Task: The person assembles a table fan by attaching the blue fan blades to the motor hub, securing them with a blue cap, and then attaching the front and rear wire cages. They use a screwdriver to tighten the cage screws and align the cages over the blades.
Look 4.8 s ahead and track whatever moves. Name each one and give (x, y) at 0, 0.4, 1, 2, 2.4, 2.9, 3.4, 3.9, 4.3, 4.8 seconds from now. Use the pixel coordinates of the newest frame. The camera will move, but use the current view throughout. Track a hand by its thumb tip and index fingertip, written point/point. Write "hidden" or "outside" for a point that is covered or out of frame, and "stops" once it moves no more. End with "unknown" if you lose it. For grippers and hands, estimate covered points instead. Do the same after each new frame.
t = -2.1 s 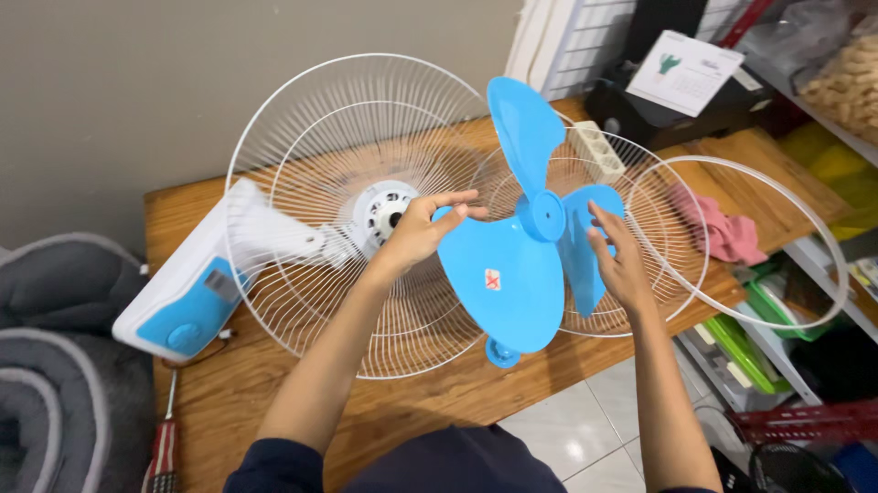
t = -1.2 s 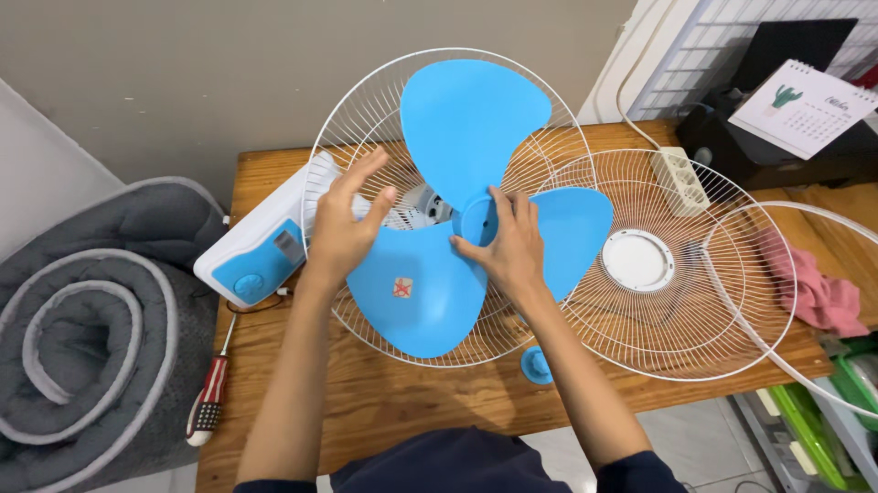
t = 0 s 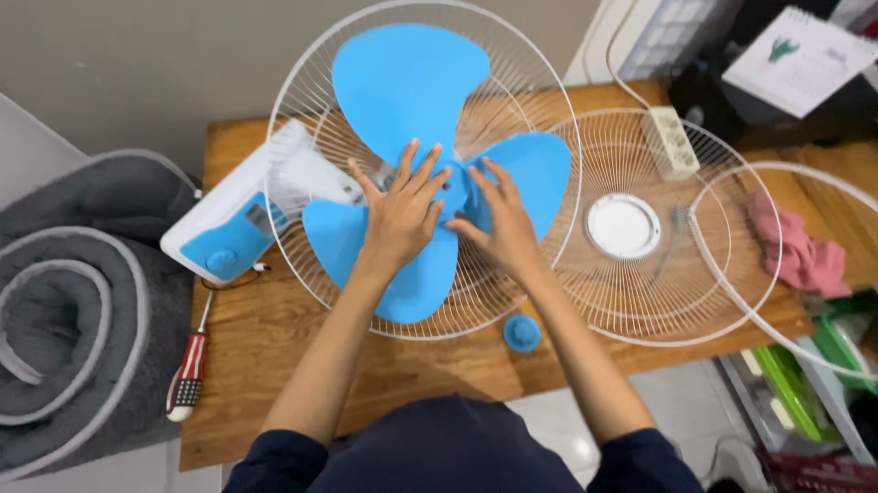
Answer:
small round blue cap: (521, 333) (520, 324) (545, 313) (435, 186) (444, 178) stops
left hand: (439, 201)/(447, 173) (488, 267)/(504, 255) (443, 248)/(458, 222) (444, 215)/(428, 158) (438, 222)/(425, 158) (437, 221)/(431, 169) stops
right hand: (450, 224)/(473, 169) (529, 315)/(541, 310) (542, 322)/(559, 299) (442, 203)/(434, 167) (438, 190)/(457, 171) (446, 215)/(433, 191) (441, 198)/(439, 175) (438, 195)/(453, 162) (449, 206)/(431, 186) (435, 189)/(458, 171)

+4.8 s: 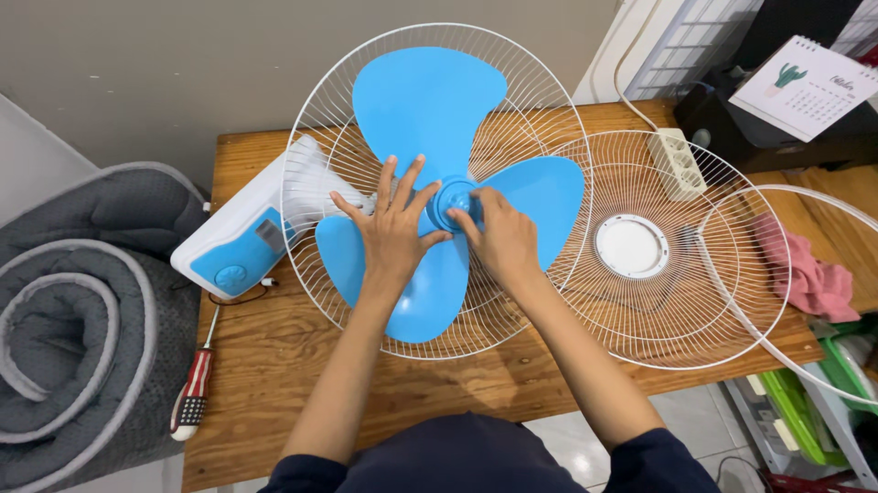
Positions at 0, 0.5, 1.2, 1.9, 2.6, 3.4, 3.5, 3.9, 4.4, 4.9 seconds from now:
right hand: (450, 212)/(473, 194) (467, 237)/(446, 218) (464, 222)/(447, 207) (462, 224)/(460, 197) (452, 210)/(469, 190) (450, 208)/(470, 188) (453, 214)/(465, 194) (456, 232)/(445, 217) (457, 223)/(451, 200) (446, 209)/(480, 186)

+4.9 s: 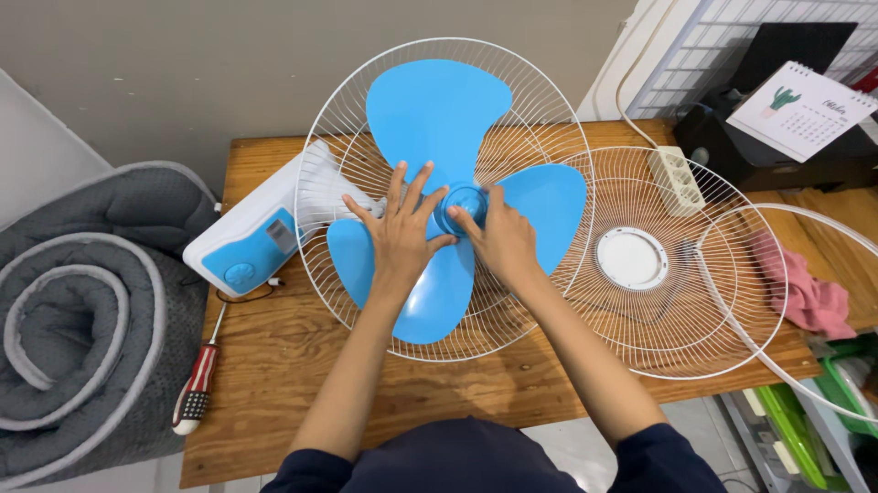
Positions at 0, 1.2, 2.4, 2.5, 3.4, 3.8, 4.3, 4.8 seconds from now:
right hand: (451, 212)/(486, 191) (455, 218)/(472, 200) (475, 228)/(459, 209) (479, 225)/(457, 211) (476, 232)/(459, 224) (449, 216)/(476, 207) (475, 236)/(447, 222) (465, 232)/(455, 211)

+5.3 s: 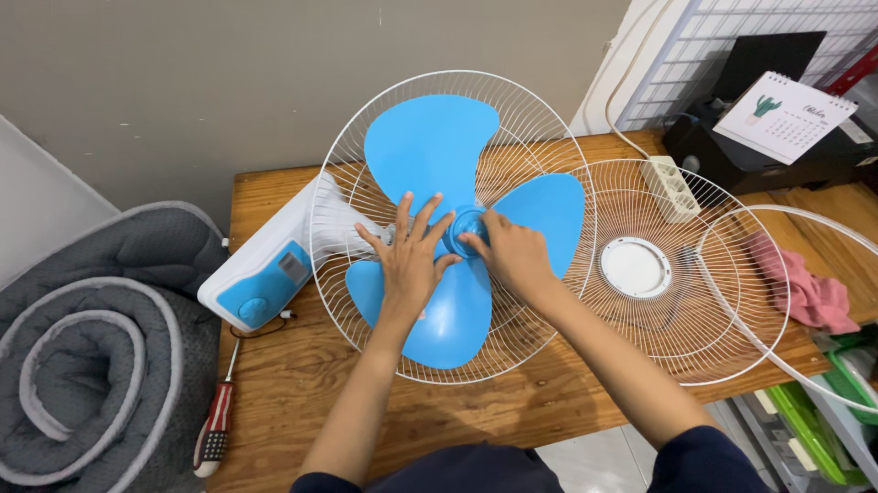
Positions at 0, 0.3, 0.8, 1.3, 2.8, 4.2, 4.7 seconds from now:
blue three-blade fan propeller: (461, 226) (459, 225) (461, 224) (460, 225) (485, 238) stops
small round blue cap: (471, 229) (469, 228) (470, 228) (468, 229) (498, 243) stops
white plastic cage rim ring: (812, 307) (812, 307) (812, 307) (812, 307) (812, 307) outside outside
left hand: (461, 262)/(453, 219) (460, 262)/(454, 218) (461, 261)/(454, 218) (460, 261)/(453, 218) (662, 389)/(675, 357) (807, 266)/(802, 274) (860, 224)/outside
right hand: (460, 239)/(487, 223) (478, 250)/(463, 239) (461, 238)/(487, 217) (477, 252)/(467, 229) (715, 350)/(719, 337) outside outside

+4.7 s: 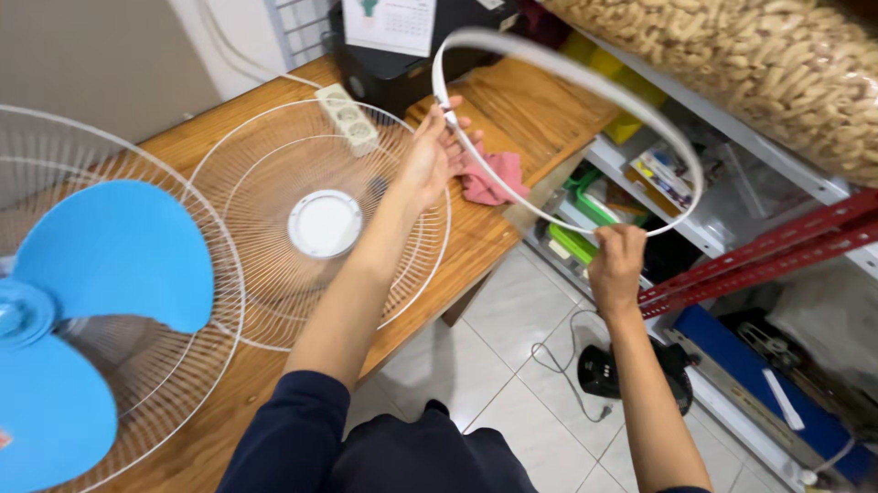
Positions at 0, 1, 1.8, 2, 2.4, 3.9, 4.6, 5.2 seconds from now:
white plastic cage rim ring: (568, 133) (357, 160) (339, 185) (339, 185) (339, 185) (339, 185) (352, 153) (348, 138)
screwdriver with flag-pattern handle: outside outside outside outside outside (357, 291) (436, 259) (433, 255)
left hand: (434, 111)/(455, 102) (319, 273)/(328, 260) (239, 331)/(261, 306) (70, 448)/(127, 433) outside (271, 363)/(277, 337) (317, 277)/(318, 273) (344, 246)/(347, 232)
right hand: (602, 239)/(599, 232) (475, 223)/(469, 218) (282, 284)/(273, 274) (51, 404)/(24, 407) outside (324, 314)/(318, 305) (427, 284)/(436, 267) (433, 273)/(436, 250)

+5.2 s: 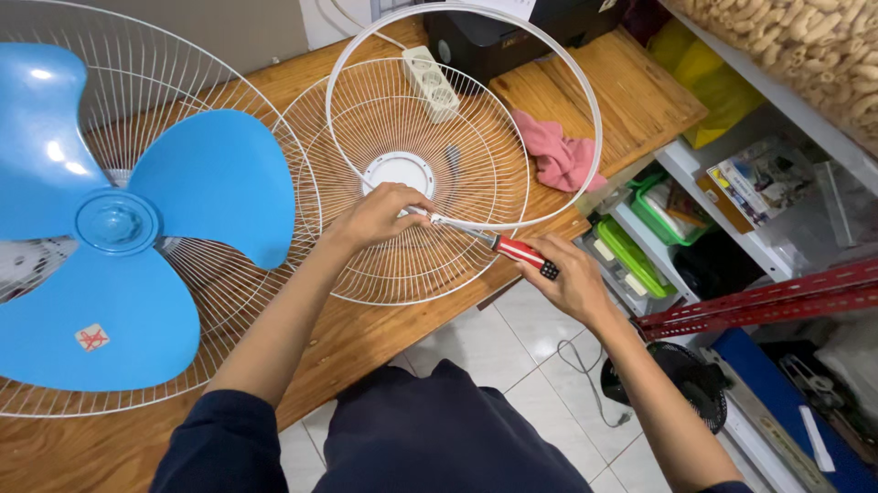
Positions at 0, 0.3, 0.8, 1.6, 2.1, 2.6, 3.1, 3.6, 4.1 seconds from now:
screwdriver with flag-pattern handle: (510, 248) (509, 246) (510, 242) (510, 235) (508, 237) (507, 232) stops
right hand: (522, 268)/(526, 245) (518, 266)/(524, 243) (519, 262)/(523, 241) (526, 255)/(531, 230) (526, 254)/(531, 230) (525, 248)/(531, 226) stops

